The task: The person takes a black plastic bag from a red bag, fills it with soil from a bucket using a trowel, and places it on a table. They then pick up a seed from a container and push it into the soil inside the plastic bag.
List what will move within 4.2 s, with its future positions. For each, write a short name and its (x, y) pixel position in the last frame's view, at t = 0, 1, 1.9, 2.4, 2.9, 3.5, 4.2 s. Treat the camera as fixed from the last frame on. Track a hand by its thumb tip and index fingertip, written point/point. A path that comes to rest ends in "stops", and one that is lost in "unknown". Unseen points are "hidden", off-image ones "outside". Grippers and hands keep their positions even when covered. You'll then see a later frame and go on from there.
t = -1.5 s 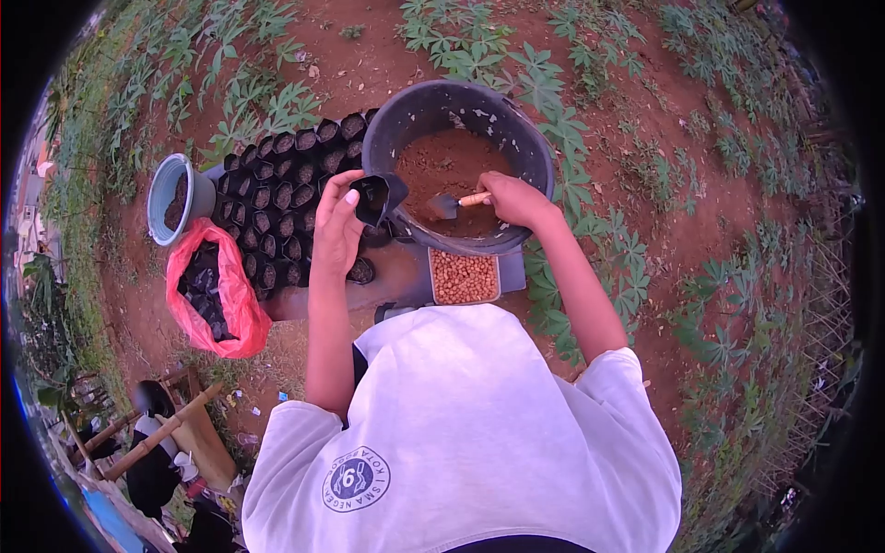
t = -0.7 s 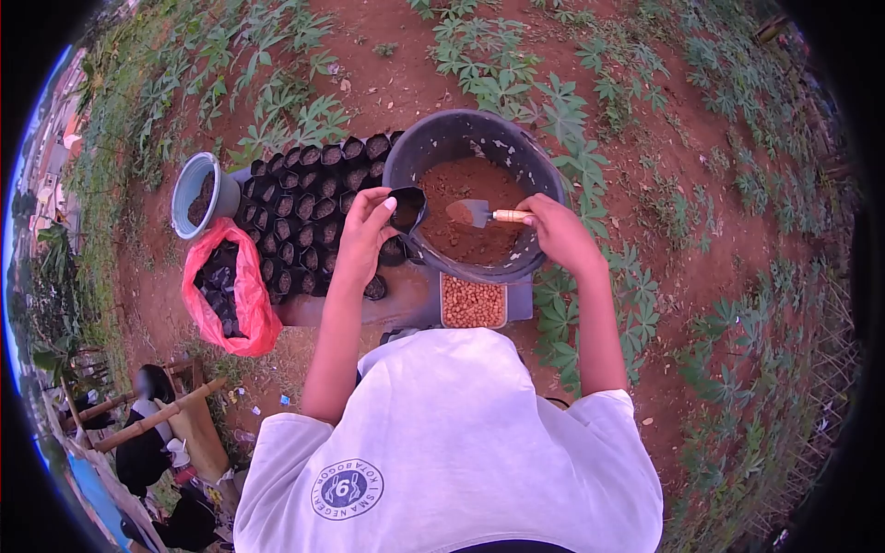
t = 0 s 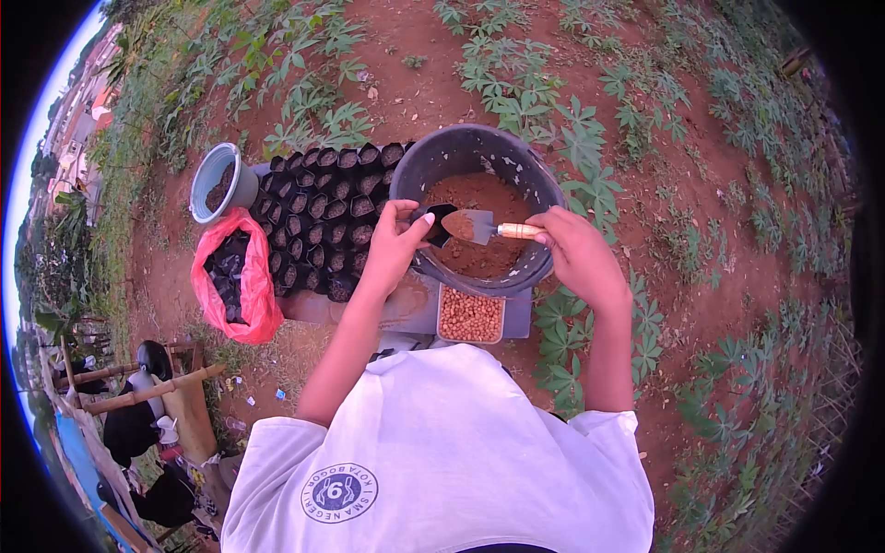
small trowel with wooden handle: (495, 229) (447, 248) (267, 341) (247, 360) (262, 353) (373, 267) (461, 218)
small black plastic planting bag: (433, 225) (432, 244) (294, 327) (267, 340) (275, 336) (304, 303) (373, 283)
left hand: (430, 216)/(417, 205) (428, 238)/(414, 227) (287, 325)/(285, 317) (257, 337)/(260, 330) (265, 331)/(268, 322) (288, 298)/(292, 291) (359, 275)/(358, 272)
right hand: (544, 235)/(537, 225) (474, 252)/(482, 246) (279, 339)/(285, 334) (255, 359)/(260, 354) (274, 356)/(279, 349) (407, 280)/(407, 268) (485, 216)/(481, 203)

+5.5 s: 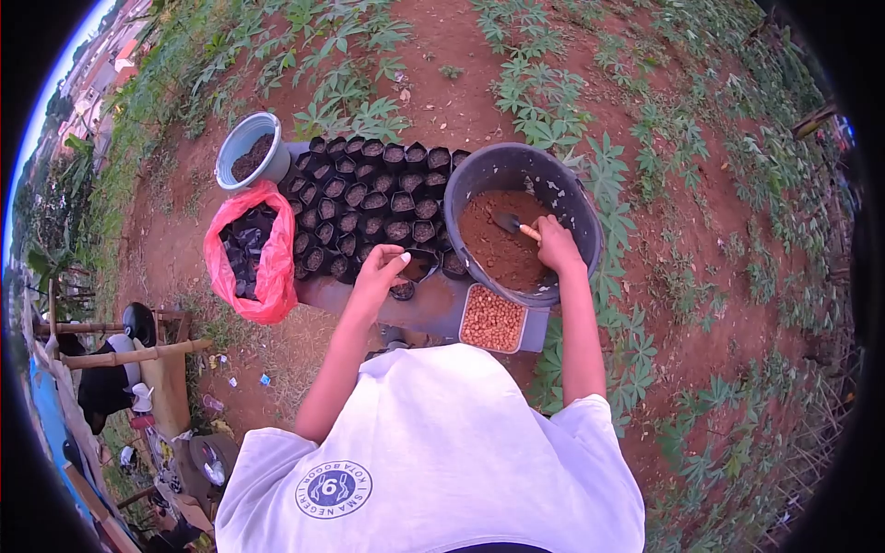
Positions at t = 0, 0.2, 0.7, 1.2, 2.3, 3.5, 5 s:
small trowel with wooden handle: (520, 227) (516, 231) (512, 236) (511, 243) (510, 237) (563, 249) (464, 253)
small black plastic planting bag: (419, 265) (425, 265) (430, 269) (430, 266) (435, 276) (481, 252) (445, 256)
left hand: (406, 254)/(404, 251) (411, 255)/(409, 249) (420, 258)/(418, 255) (418, 255)/(417, 252) (422, 266)/(421, 261) (468, 242)/(460, 234) (432, 250)/(424, 242)
right hand: (543, 243)/(538, 231) (540, 244)/(533, 231) (537, 247)/(529, 234) (536, 251)/(529, 238) (537, 249)/(529, 239) (609, 275)/(591, 250) (490, 255)/(493, 239)

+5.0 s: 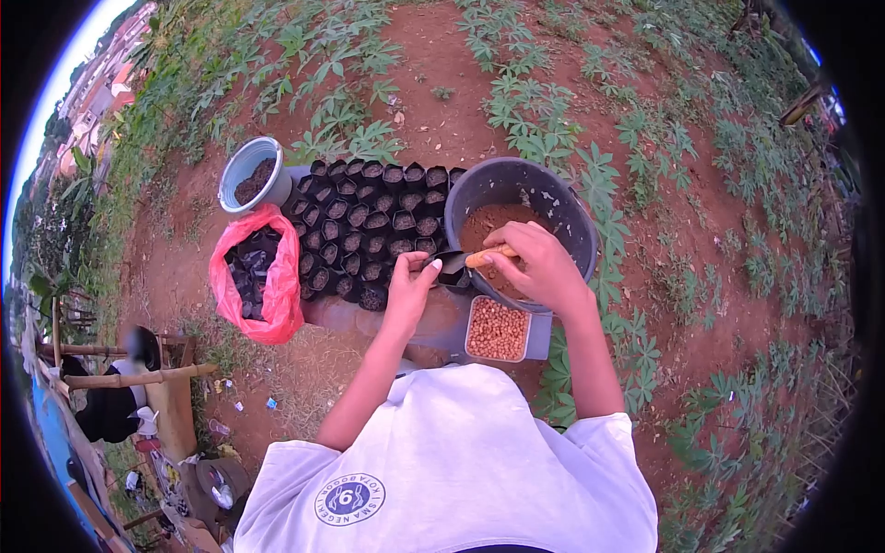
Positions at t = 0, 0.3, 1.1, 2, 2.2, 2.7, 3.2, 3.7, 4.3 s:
small trowel with wooden handle: (467, 260) (443, 260) (515, 264) (520, 248) (517, 246) (510, 253) (509, 254) (515, 252) (540, 244)
small black plastic planting bag: (448, 267) (419, 272) (376, 276) (389, 278) (394, 279) (422, 280) (432, 274) (431, 273) (454, 255)
left hand: (436, 262)/(428, 255) (407, 266)/(400, 261) (363, 267)/(364, 264) (375, 272)/(375, 269) (380, 272)/(378, 269) (406, 273)/(404, 269) (412, 267)/(410, 264) (412, 264)/(409, 262) (440, 245)/(437, 241)
right hand: (492, 260)/(494, 245) (472, 254)/(478, 244) (537, 273)/(540, 255) (544, 257)/(541, 249) (543, 252)/(537, 245) (537, 254)/(527, 248) (543, 254)/(531, 248) (550, 258)/(539, 251) (576, 255)/(566, 245)

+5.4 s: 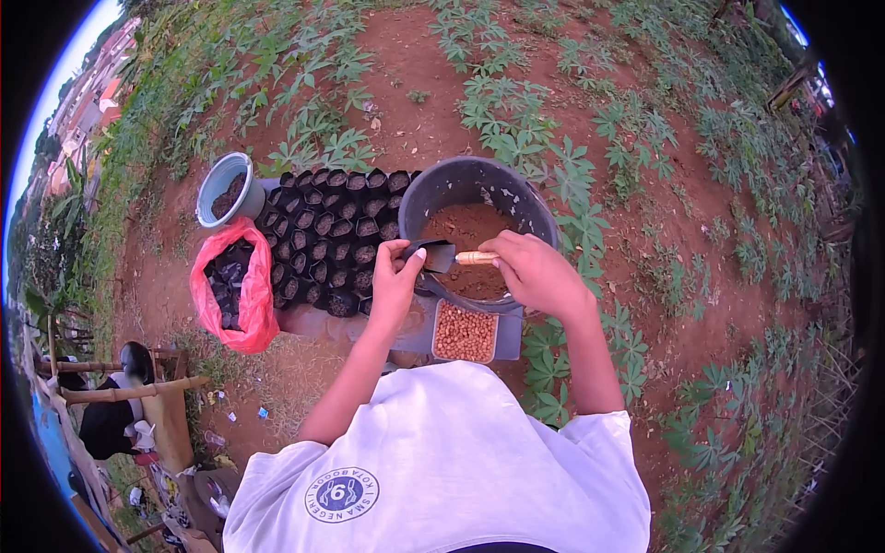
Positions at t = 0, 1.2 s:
small trowel with wooden handle: (456, 257) (302, 268)
small black plastic planting bag: (429, 259) (328, 275)
left hand: (421, 250)/(409, 243) (313, 268)/(312, 263)
right hand: (500, 262)/(488, 251) (322, 258)/(325, 252)

